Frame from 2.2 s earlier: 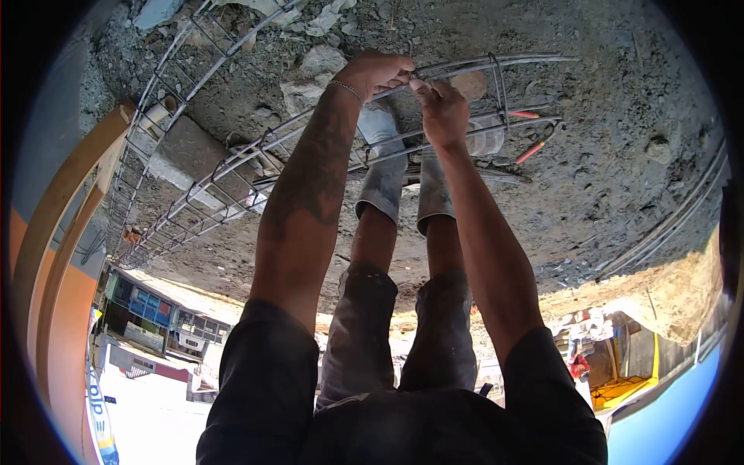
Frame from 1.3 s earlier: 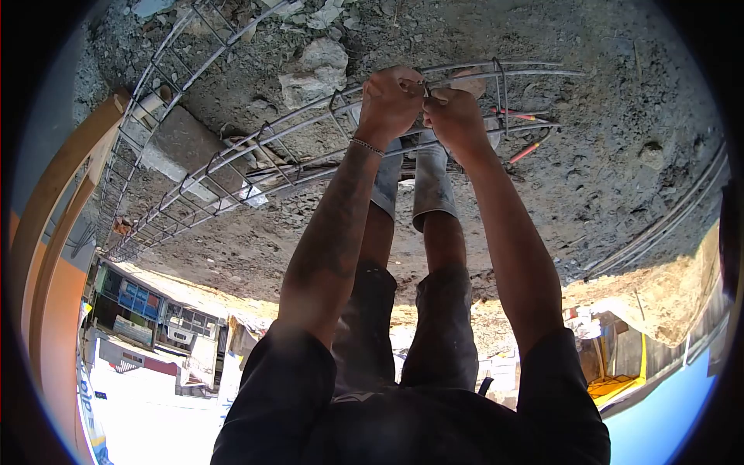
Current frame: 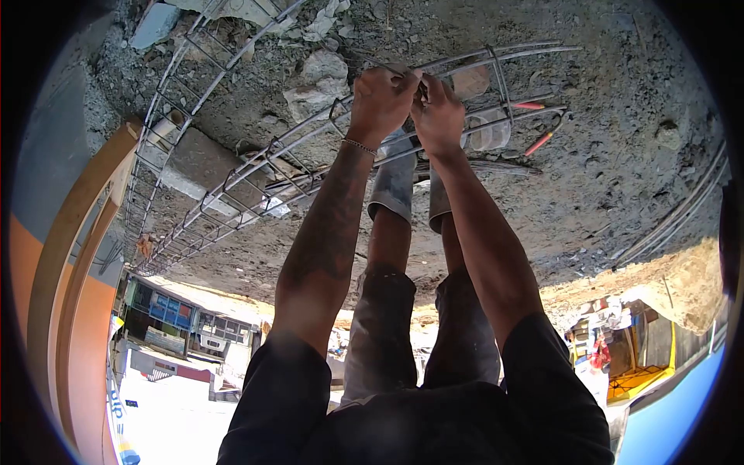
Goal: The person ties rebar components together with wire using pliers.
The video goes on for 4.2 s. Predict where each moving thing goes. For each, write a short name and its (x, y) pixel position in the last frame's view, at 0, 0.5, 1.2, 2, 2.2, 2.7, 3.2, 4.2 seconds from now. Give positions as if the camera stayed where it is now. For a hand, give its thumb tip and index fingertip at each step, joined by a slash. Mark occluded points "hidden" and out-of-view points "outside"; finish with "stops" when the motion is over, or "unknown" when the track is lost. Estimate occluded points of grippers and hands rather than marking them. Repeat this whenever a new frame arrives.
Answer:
red-handled pliers: (546, 121) (546, 121) (546, 121) (544, 121) (564, 151) (526, 200) (505, 125) (456, 132)
thin tie wire: (401, 73) (410, 81) (413, 81) (388, 81) hidden hidden hidden (410, 80)
left hand: (421, 77)/(410, 84) (408, 80)/(411, 98) (411, 69)/(398, 85) (389, 75)/(384, 76) (456, 116)/(444, 96) (528, 243)/(520, 223) (406, 100)/(399, 85) (412, 97)/(410, 92)
right hand: (413, 92)/(422, 79) (419, 88)/(422, 82) (423, 90)/(426, 87) (548, 132)/(546, 140) (573, 172)/(563, 181) (526, 227)/(539, 224) (498, 146)/(503, 141) (423, 154)/(442, 155)

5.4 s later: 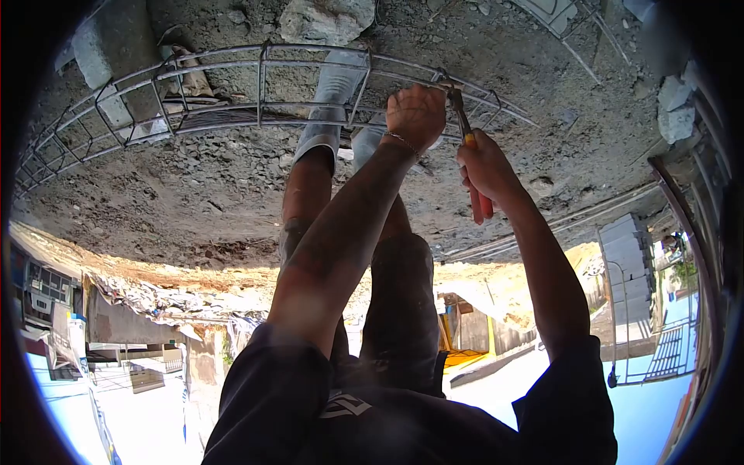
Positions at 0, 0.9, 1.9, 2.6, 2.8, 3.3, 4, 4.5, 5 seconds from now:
red-handled pliers: (468, 139) (494, 133) (503, 58) (522, 105) (527, 106) (528, 121) (524, 123) (517, 131) (521, 134)
left hand: (436, 104)/(431, 105) (477, 86)/(486, 101) (460, 102)/(447, 87) (514, 107)/(522, 87) (521, 116)/(518, 98) (526, 124)/(520, 110) (526, 123)/(527, 112) (518, 134)/(517, 121) (525, 136)/(524, 120)
right hand: (460, 155)/(462, 151) (498, 165)/(505, 168) (522, 56)/(512, 42) (540, 130)/(549, 128) (539, 117)/(549, 103) (537, 142)/(540, 142) (540, 135)/(540, 125) (528, 157)/(531, 150) (535, 149)/(530, 136)

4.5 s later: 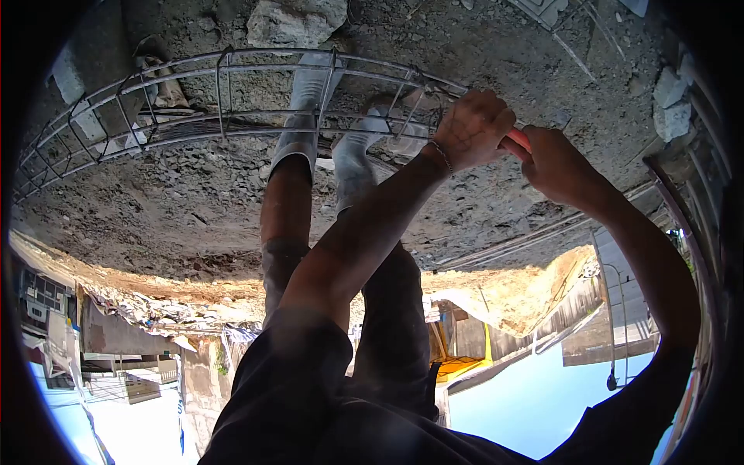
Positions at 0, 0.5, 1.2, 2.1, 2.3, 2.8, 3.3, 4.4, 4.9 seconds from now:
red-handled pliers: (508, 136) (513, 140) (409, 222) (448, 171) stops
thin tie wire: hidden hidden (419, 186) (461, 224) (445, 245) (426, 283) (449, 239) (455, 218) (449, 138)
left hand: (509, 139)/(508, 125) (517, 142)/(516, 124) (410, 189)/(402, 186) (458, 214)/(443, 196) (456, 229)/(451, 223) (414, 290)/(404, 293) (425, 216)/(434, 218) (456, 163)/(468, 152) (444, 146)/(442, 134)
right hand: (520, 166)/(524, 157) (528, 155)/(523, 141) (427, 253)/(427, 245) (472, 238)/(466, 235) (455, 245)/(448, 248) (473, 251)/(464, 253) (513, 242)/(505, 239) (465, 176)/(462, 172) (453, 140)/(449, 136)

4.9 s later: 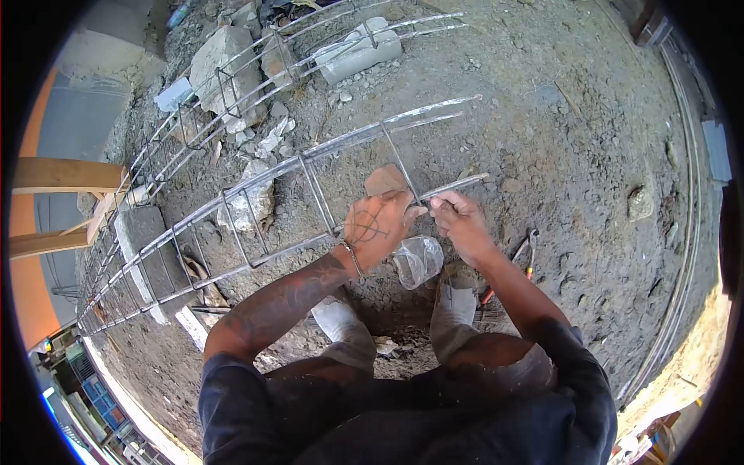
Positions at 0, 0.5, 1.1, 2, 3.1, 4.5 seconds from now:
thin tie wire: (423, 203) (418, 198) (418, 206) (404, 205) (410, 202) (357, 182)
left hand: (418, 213)/(403, 204) (417, 184)/(410, 176) (418, 215)/(414, 209) (401, 202)/(384, 202) (408, 209)/(405, 200) (407, 190)/(397, 199)
right hand: (434, 204)/(427, 204) (423, 202)/(417, 206) (418, 209)/(420, 203) (411, 200)/(411, 206) (416, 209)/(416, 206) (529, 268)/(544, 264)

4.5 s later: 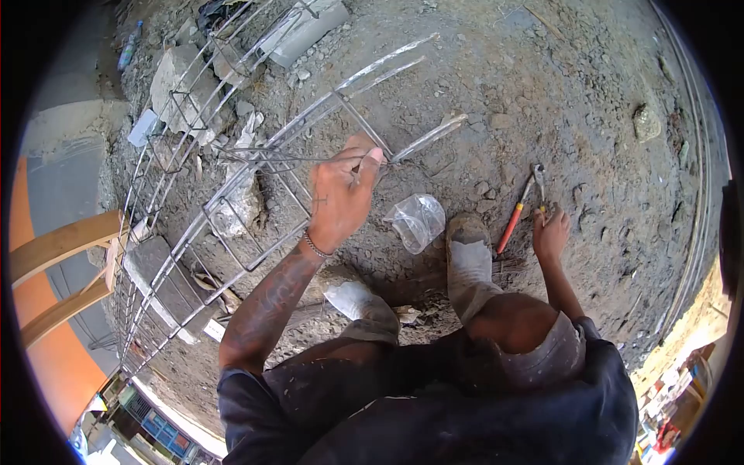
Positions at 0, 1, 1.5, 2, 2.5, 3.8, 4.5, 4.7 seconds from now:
red-handled pliers: (530, 208) (437, 222) (379, 243) (395, 240) (433, 215) (484, 176) (489, 197) (483, 212)
thin tie wire: (320, 160) (325, 151) (361, 158) (359, 177) (363, 213) (397, 168) hidden hidden
left hand: (374, 154)/(369, 166) (369, 157)/(379, 163) (370, 161)/(379, 163) (364, 176)/(365, 176) (357, 201)/(358, 190) (379, 140)/(372, 146) (483, 194)/(476, 160) (483, 205)/(478, 185)
right hand: (540, 208)/(557, 202) (449, 224)/(444, 235) (393, 243)/(390, 255) (395, 241)/(406, 251) (436, 235)/(460, 243) (516, 189)/(507, 169) (517, 198)/(506, 172) (509, 217)/(503, 188)

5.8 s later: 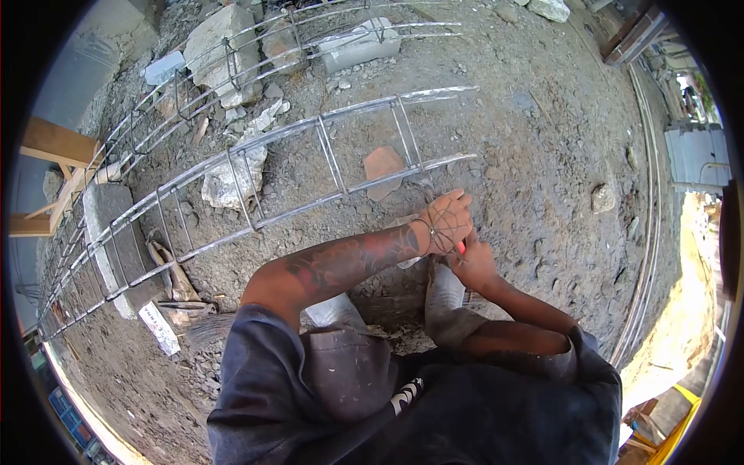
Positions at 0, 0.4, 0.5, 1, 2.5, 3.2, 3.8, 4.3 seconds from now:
red-handled pliers: (457, 241) (466, 241) (472, 239) (481, 231) (477, 238) (488, 239) stops
thin tie wire: hidden hidden hidden hidden (445, 207) (477, 188) (478, 158) (453, 164)
left hand: (454, 234)/(453, 227) (467, 236)/(463, 228) (477, 229)/(475, 220) (475, 222)/(481, 210) (441, 219)/(444, 215) (468, 192)/(465, 191) (474, 174)/(465, 127) (486, 165)/(466, 129)
right hand: (450, 253)/(459, 240) (467, 265)/(465, 271) (469, 268)/(475, 264) (494, 257)/(495, 252) (510, 248)/(513, 245) (499, 180)/(483, 194) (517, 159)/(507, 156) (499, 168)/(489, 166)

